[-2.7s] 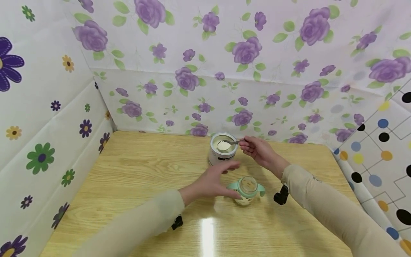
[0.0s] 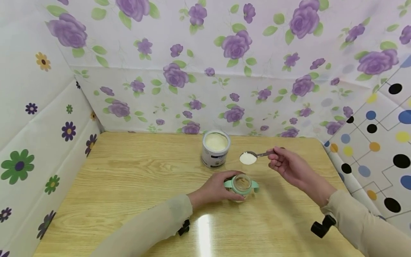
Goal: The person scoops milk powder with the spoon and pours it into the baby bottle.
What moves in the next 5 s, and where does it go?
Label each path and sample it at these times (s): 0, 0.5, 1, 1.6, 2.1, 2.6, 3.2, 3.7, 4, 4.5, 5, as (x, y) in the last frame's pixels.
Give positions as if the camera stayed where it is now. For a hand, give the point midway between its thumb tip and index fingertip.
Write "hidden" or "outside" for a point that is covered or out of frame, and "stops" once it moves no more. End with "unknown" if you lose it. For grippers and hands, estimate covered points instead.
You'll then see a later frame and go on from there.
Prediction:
gray-brown spoon: (259, 155) (258, 171) (256, 175) (255, 175) (255, 176) (254, 179) (255, 179) (255, 178) (257, 173) (260, 171) (262, 160)
right hand: (268, 149) (267, 163) (262, 168) (260, 165) (258, 166) (258, 174) (258, 175) (258, 171) (260, 163) (266, 159) (271, 149)

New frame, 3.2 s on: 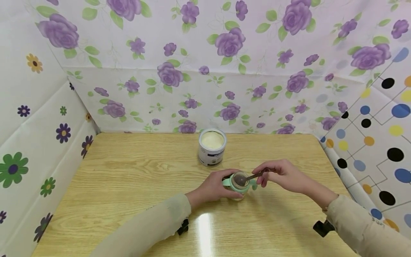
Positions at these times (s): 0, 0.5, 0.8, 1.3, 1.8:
gray-brown spoon: (251, 176) (251, 176) (253, 171) (255, 168) (258, 158)
right hand: (254, 172) (253, 169) (256, 161) (262, 156) (266, 147)

